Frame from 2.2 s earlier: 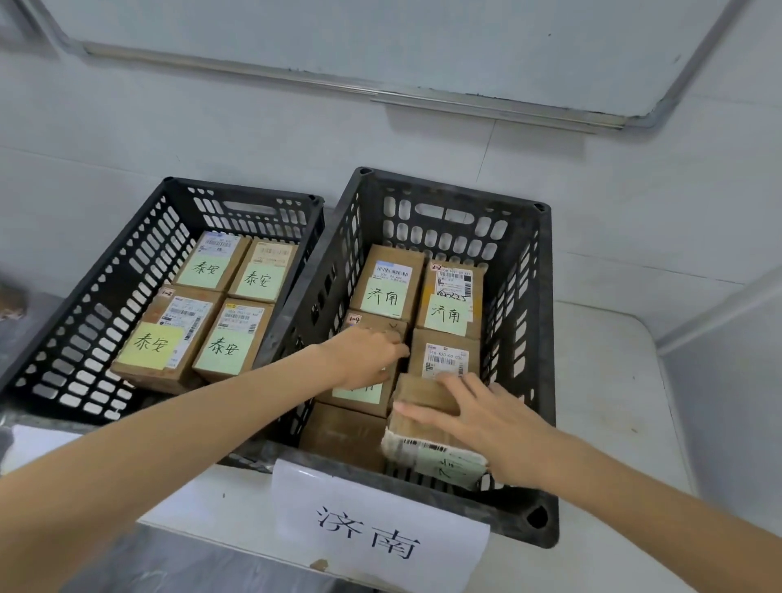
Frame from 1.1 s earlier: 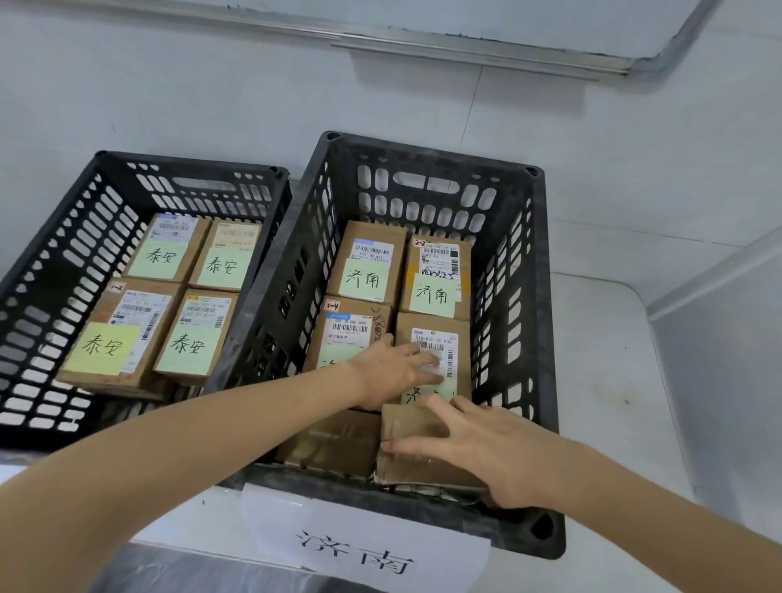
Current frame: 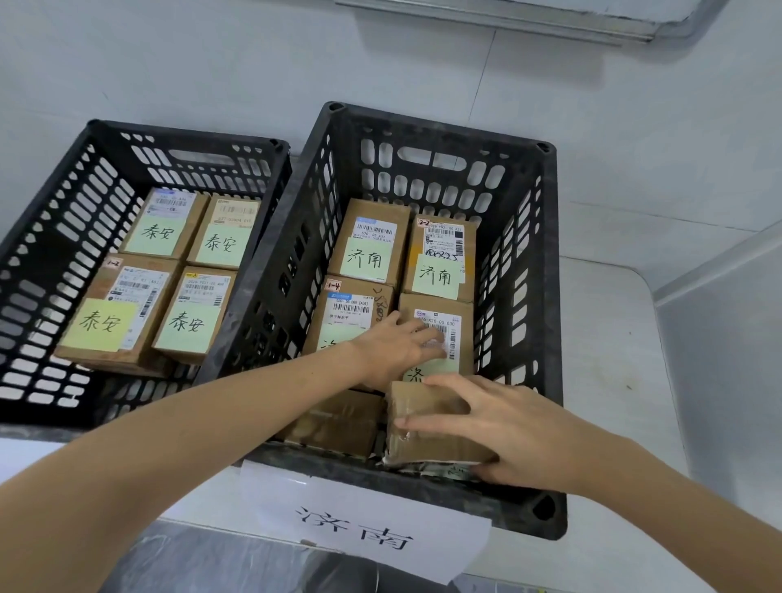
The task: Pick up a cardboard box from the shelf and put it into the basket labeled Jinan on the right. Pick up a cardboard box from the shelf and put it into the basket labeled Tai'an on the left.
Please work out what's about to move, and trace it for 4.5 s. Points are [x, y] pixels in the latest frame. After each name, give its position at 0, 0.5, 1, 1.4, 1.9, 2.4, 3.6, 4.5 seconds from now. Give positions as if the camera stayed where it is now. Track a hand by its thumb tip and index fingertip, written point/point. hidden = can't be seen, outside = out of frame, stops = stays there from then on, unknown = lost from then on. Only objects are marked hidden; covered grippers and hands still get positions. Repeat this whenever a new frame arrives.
small taped cardboard box with Jinan note: [437, 427] [436, 433] [426, 432] [421, 434] [414, 439] [421, 440] hidden hidden
left hand: [400, 372]/[446, 346] [392, 378]/[441, 363] [406, 385]/[438, 363] [403, 378]/[433, 366] [395, 381]/[431, 367] [393, 371]/[430, 371] [300, 323]/[253, 236] unknown
right hand: [461, 459]/[388, 413] [485, 498]/[403, 425] [450, 466]/[385, 421] [460, 434]/[381, 416] [425, 436]/[367, 411] [420, 430]/[384, 425] [373, 336]/[371, 261] unknown

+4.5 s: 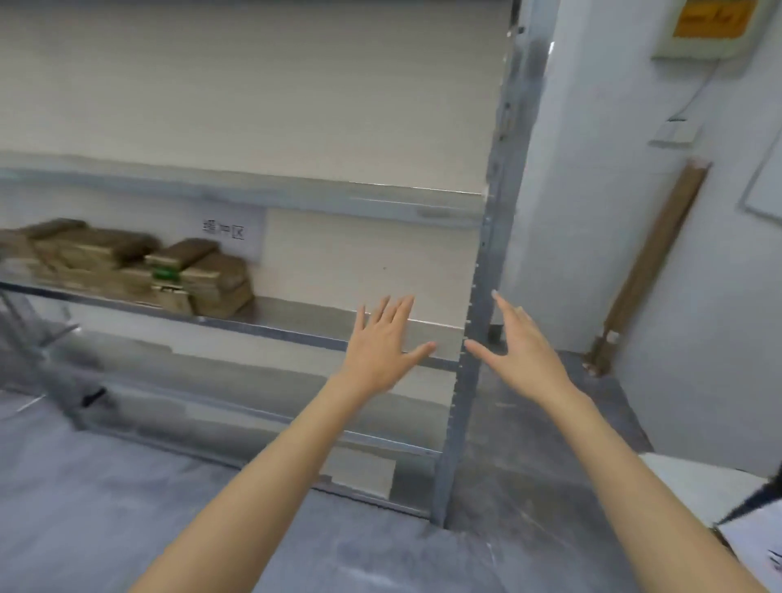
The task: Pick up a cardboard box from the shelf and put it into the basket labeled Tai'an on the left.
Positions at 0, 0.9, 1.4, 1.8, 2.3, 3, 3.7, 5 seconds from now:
cardboard box with Tai'an note and glossy taped side: [216, 274] [216, 274] [216, 274] [225, 272] [219, 262] [279, 254] [507, 363] outside
left hand: [436, 337]/[410, 287] [169, 274]/[142, 244] [199, 281]/[183, 248] [212, 284]/[199, 257] [205, 269]/[206, 258] [270, 246]/[283, 249] [477, 390]/[509, 323] outside
right hand: [464, 340]/[497, 288] [193, 266]/[213, 236] [199, 287]/[230, 255] [229, 294]/[242, 263] [206, 279]/[234, 252] [265, 261]/[303, 238] [490, 394]/[564, 374] outside

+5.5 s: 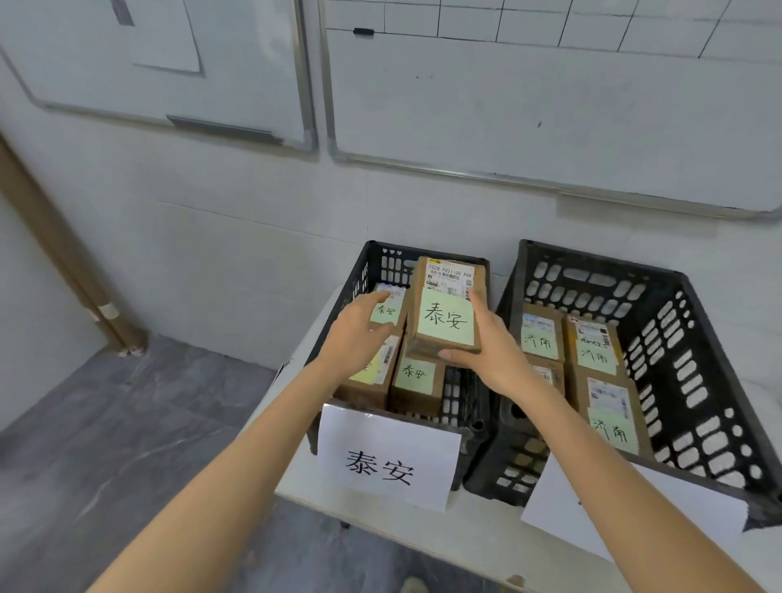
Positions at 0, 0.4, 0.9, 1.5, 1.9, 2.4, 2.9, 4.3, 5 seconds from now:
cardboard box with Tai'an note and glossy taped side: [446, 308] [426, 324] [401, 365] [375, 382] [374, 389] [369, 393] [367, 390] [361, 396] [361, 396]
left hand: [392, 321]/[390, 289] [396, 278]/[391, 255] [353, 281]/[346, 264] [334, 289]/[329, 272] [337, 288]/[335, 274] [336, 292]/[336, 282] [338, 297]/[333, 279] [344, 296]/[338, 265] [188, 425]/[115, 370]
right hand: [437, 353]/[470, 282] [442, 362]/[436, 293] [430, 383]/[394, 333] [414, 395]/[367, 356] [407, 386]/[362, 358] [405, 400]/[360, 359] [395, 377]/[369, 357] [383, 331]/[385, 307] [237, 379]/[232, 293]

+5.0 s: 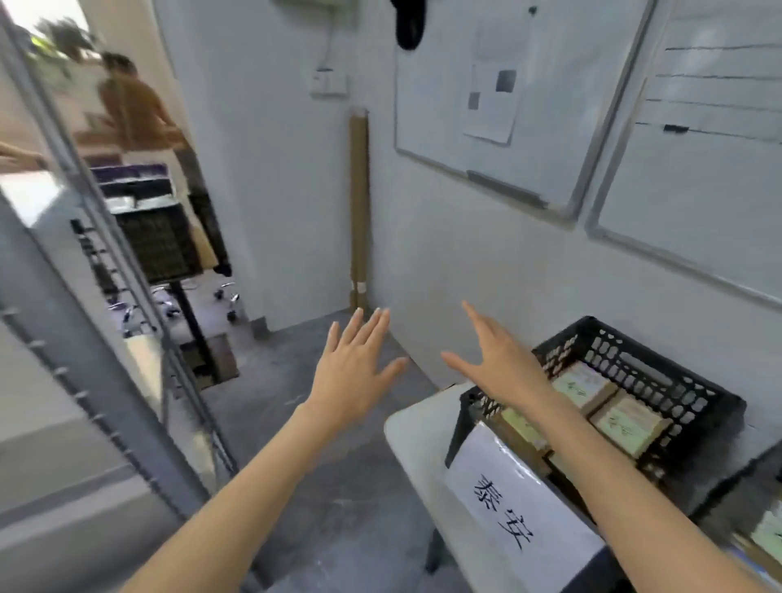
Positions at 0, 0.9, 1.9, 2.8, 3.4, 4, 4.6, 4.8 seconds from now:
right hand: [442, 350]/[466, 295] outside outside outside outside outside outside outside

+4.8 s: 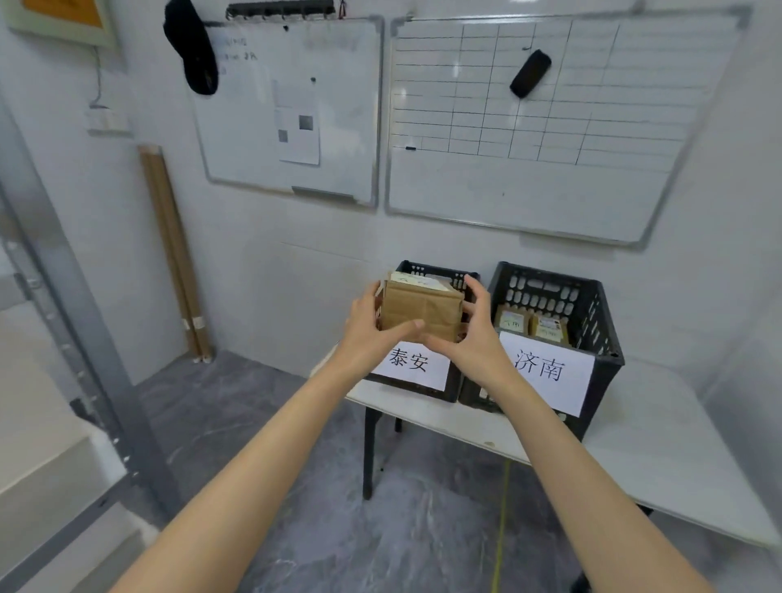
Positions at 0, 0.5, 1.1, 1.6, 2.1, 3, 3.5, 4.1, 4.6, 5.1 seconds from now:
plain cardboard box with Tai'an note: [422, 307] [479, 275] [480, 260] [481, 262] [485, 263] [439, 313] [439, 330] [437, 327] [437, 330] [439, 333]
left hand: [429, 321]/[398, 280] [479, 310]/[455, 263] [476, 288]/[464, 255] [478, 281]/[463, 252] [469, 275]/[461, 251] [405, 274]/[399, 261] [407, 279]/[402, 266] [407, 291]/[406, 284] [411, 293]/[409, 288] [409, 296]/[407, 292]
right hand: [417, 334]/[464, 275] [472, 309]/[512, 260] [461, 284]/[495, 254] [466, 284]/[490, 256] [477, 287]/[493, 254] [456, 317]/[429, 309] [456, 329]/[427, 328] [455, 335]/[425, 327] [450, 345]/[414, 325] [435, 346]/[413, 328]

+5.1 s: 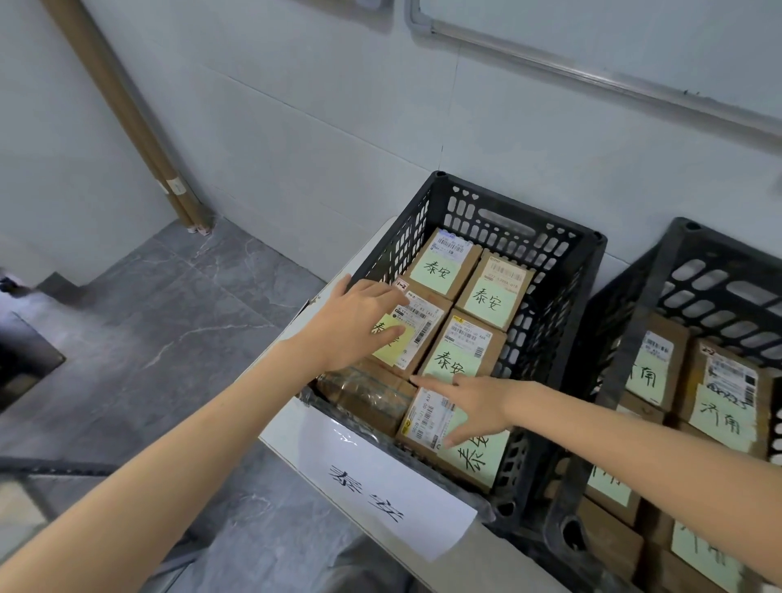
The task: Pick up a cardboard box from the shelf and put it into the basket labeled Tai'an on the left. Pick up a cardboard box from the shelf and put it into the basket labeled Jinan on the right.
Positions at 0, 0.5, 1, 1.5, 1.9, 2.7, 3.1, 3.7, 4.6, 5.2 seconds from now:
left hand: [404, 323]/[408, 301] [411, 321]/[417, 297] [402, 320]/[408, 297] [405, 306]/[402, 263] [265, 353]/[200, 267] unknown
right hand: [441, 450]/[409, 373] [443, 438]/[417, 370] [445, 439]/[420, 374] [469, 355]/[476, 317] [393, 314]/[415, 214] unknown

